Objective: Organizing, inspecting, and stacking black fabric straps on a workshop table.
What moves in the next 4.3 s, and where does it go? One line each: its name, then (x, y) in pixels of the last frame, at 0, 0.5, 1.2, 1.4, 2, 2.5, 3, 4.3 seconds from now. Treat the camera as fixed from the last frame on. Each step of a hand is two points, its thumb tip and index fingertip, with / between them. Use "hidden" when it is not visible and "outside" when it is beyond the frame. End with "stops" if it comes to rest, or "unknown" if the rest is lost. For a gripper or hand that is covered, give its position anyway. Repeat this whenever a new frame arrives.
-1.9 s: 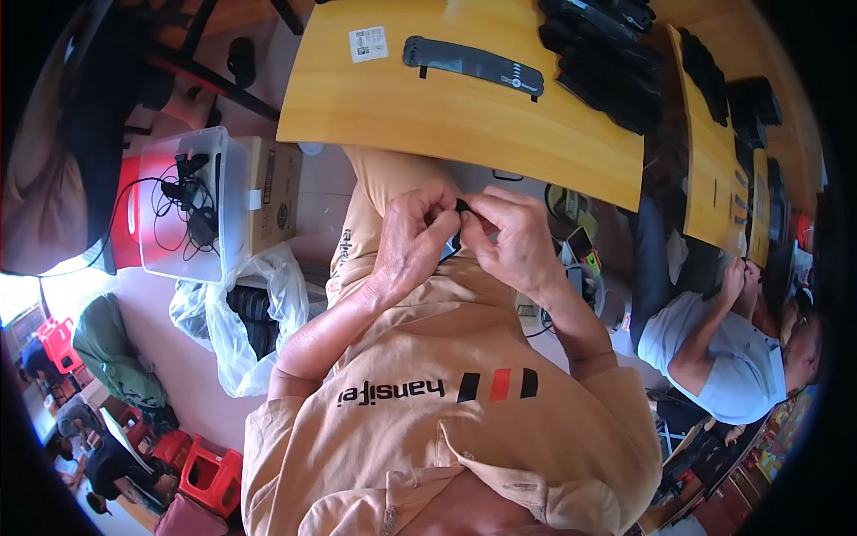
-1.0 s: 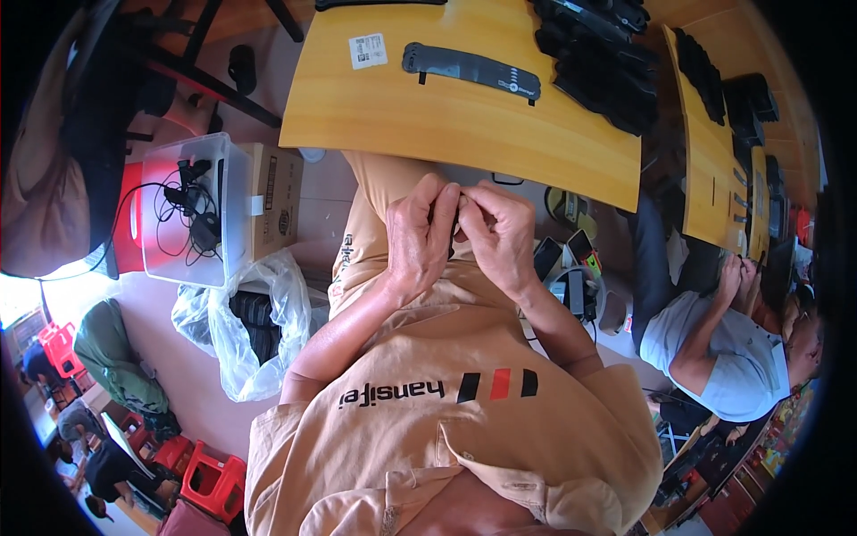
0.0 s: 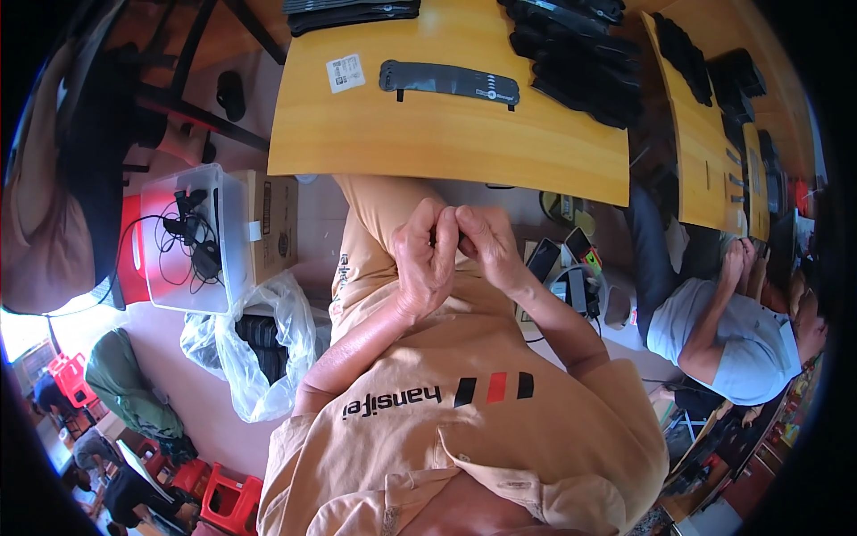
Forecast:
black strap bundle with white logo: (459, 237) (453, 220) (420, 222) (399, 194) (374, 174) (321, 119) stops
black strap with white logo: hidden hidden hidden (353, 192) (147, 254) (150, 247) (361, 231) (447, 162)
left hand: (453, 207)/(446, 229) (450, 201)/(438, 226) (409, 192)/(411, 223) (296, 190)/(306, 226) (131, 274)/(147, 271) (136, 274)/(155, 264) (364, 240)/(358, 265) (385, 161)/(388, 160)
right hand: (461, 208)/(454, 246) (465, 194)/(458, 237) (441, 187)/(441, 233) (487, 153)/(487, 196) (502, 106)/(485, 152) (400, 120)/(386, 155) (353, 229)/(328, 200) (503, 160)/(503, 157)

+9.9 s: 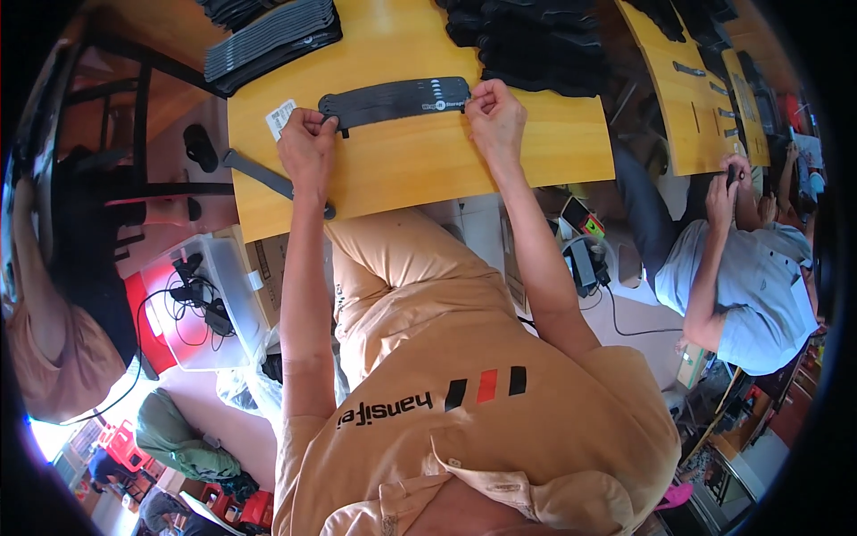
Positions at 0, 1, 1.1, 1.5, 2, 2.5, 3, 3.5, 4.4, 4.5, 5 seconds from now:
black strap bundle with white logo: (274, 181) (274, 181) (274, 181) (274, 181) (274, 181) (274, 181) (274, 181) (274, 181) (274, 181) (275, 181) (350, 236)
left hand: (332, 118)/(320, 121) (442, 149)/(421, 95) (442, 150)/(420, 97) (449, 142)/(426, 91) (420, 144)/(402, 108) (445, 261)/(430, 223) (443, 303)/(427, 273) (440, 293)/(418, 275) (309, 220)/(299, 206) (315, 214)/(312, 192) (353, 253)/(344, 226)
right hand: (471, 103)/(474, 98) (451, 134)/(456, 101) (449, 135)/(455, 101) (449, 134)/(451, 102) (478, 134)/(470, 128) (430, 232)/(441, 232) (412, 278)/(442, 265) (413, 268)/(432, 280) (380, 231)/(384, 229) (376, 232)/(378, 228) (384, 242)/(377, 225)

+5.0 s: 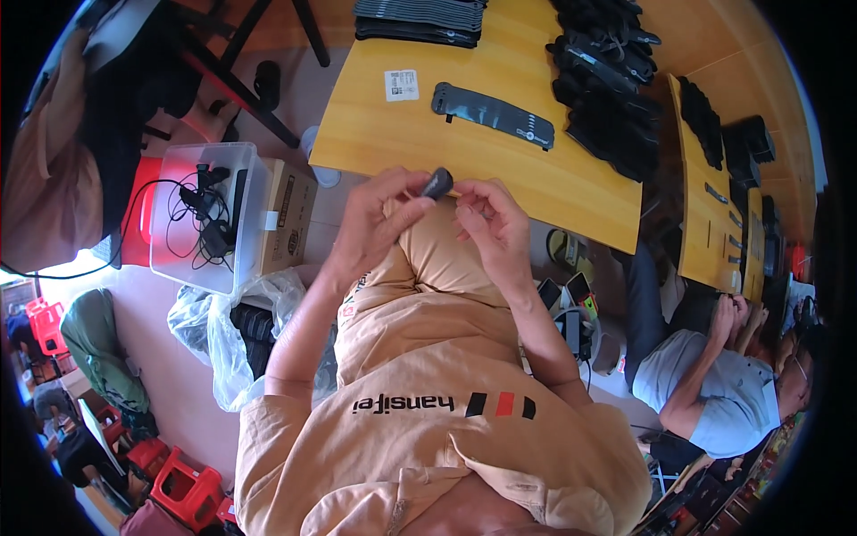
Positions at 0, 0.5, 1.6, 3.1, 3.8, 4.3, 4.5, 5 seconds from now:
black strap bundle with white logo: (433, 192) (453, 236) (452, 240) (445, 230) (442, 234) (438, 245) (446, 247) (471, 260)
left hand: (430, 206)/(430, 181) (456, 237)/(456, 209) (439, 224)/(436, 215) (438, 225)/(438, 227) (429, 224)/(436, 228) (427, 243)/(429, 253) (435, 240)/(435, 251) (460, 240)/(456, 256)
right hand: (457, 212)/(455, 196) (457, 229)/(454, 203) (449, 238)/(450, 210) (453, 244)/(454, 216) (449, 248)/(449, 226) (447, 263)/(445, 237) (453, 257)/(450, 236) (475, 247)/(469, 232)

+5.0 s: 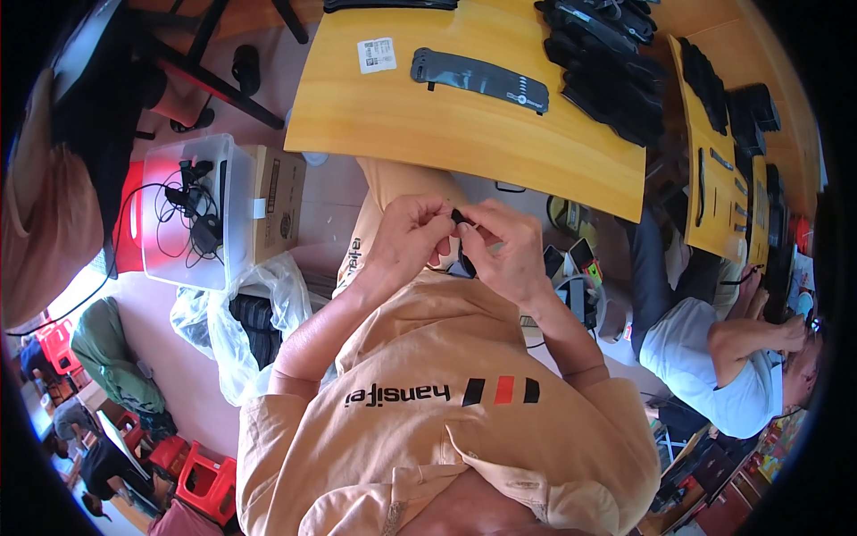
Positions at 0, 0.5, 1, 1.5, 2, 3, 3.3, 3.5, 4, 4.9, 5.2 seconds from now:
black strap bundle with white logo: (462, 241) (475, 237) (470, 254) (467, 252) (469, 244) (453, 261) (449, 226) (443, 216) (560, 186) (354, 91) (348, 91)
black strap with white logo: hidden hidden hidden hidden hidden hidden hidden hidden (135, 230) (193, 245) (218, 223)
left hand: (450, 219)/(446, 236) (466, 220)/(462, 233) (472, 206)/(460, 228) (466, 202)/(453, 223) (466, 200)/(458, 223) (463, 196)/(447, 227) (443, 194)/(440, 227) (428, 186)/(431, 222) (128, 285)/(138, 297) (140, 271)/(163, 282) (164, 239)/(191, 262)
right hand: (467, 226)/(459, 210) (482, 224)/(477, 216) (475, 219)/(474, 216) (480, 203)/(465, 204) (480, 193)/(476, 204) (465, 194)/(455, 228) (465, 185)/(452, 224) (458, 176)/(451, 216) (644, 157)/(630, 184) (435, 91)/(419, 97) (431, 155)/(434, 123)

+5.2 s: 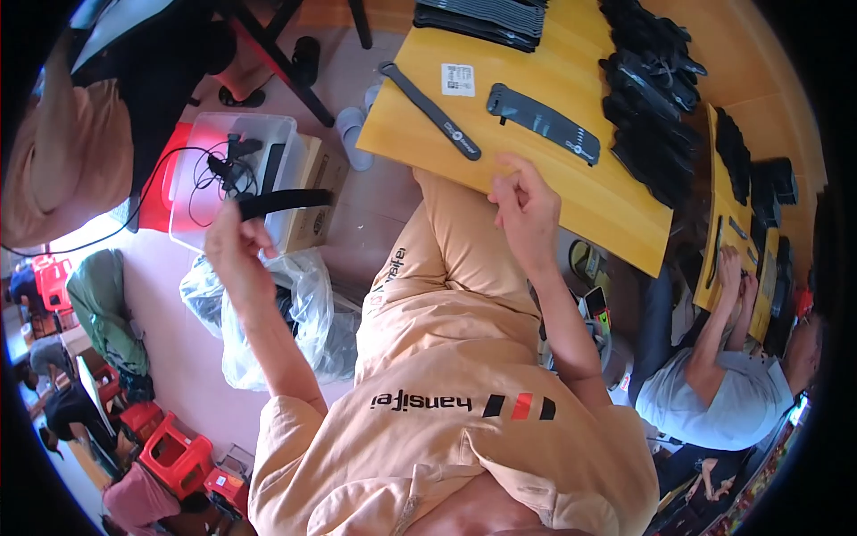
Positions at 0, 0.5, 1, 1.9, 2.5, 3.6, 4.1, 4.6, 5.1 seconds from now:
black strap with white logo: (284, 200) (458, 235) (508, 206) (544, 141) (540, 141) stops
left hand: (224, 202)/(245, 232) (442, 196)/(426, 181) (455, 230)/(462, 226) (490, 114)/(489, 110) (487, 114)/(479, 108) (485, 108)/(479, 107) stops
right hand: (496, 184)/(503, 156) (459, 218)/(463, 202) (563, 190)/(557, 182) (595, 170)/(596, 167) (590, 168)/(592, 165) stops

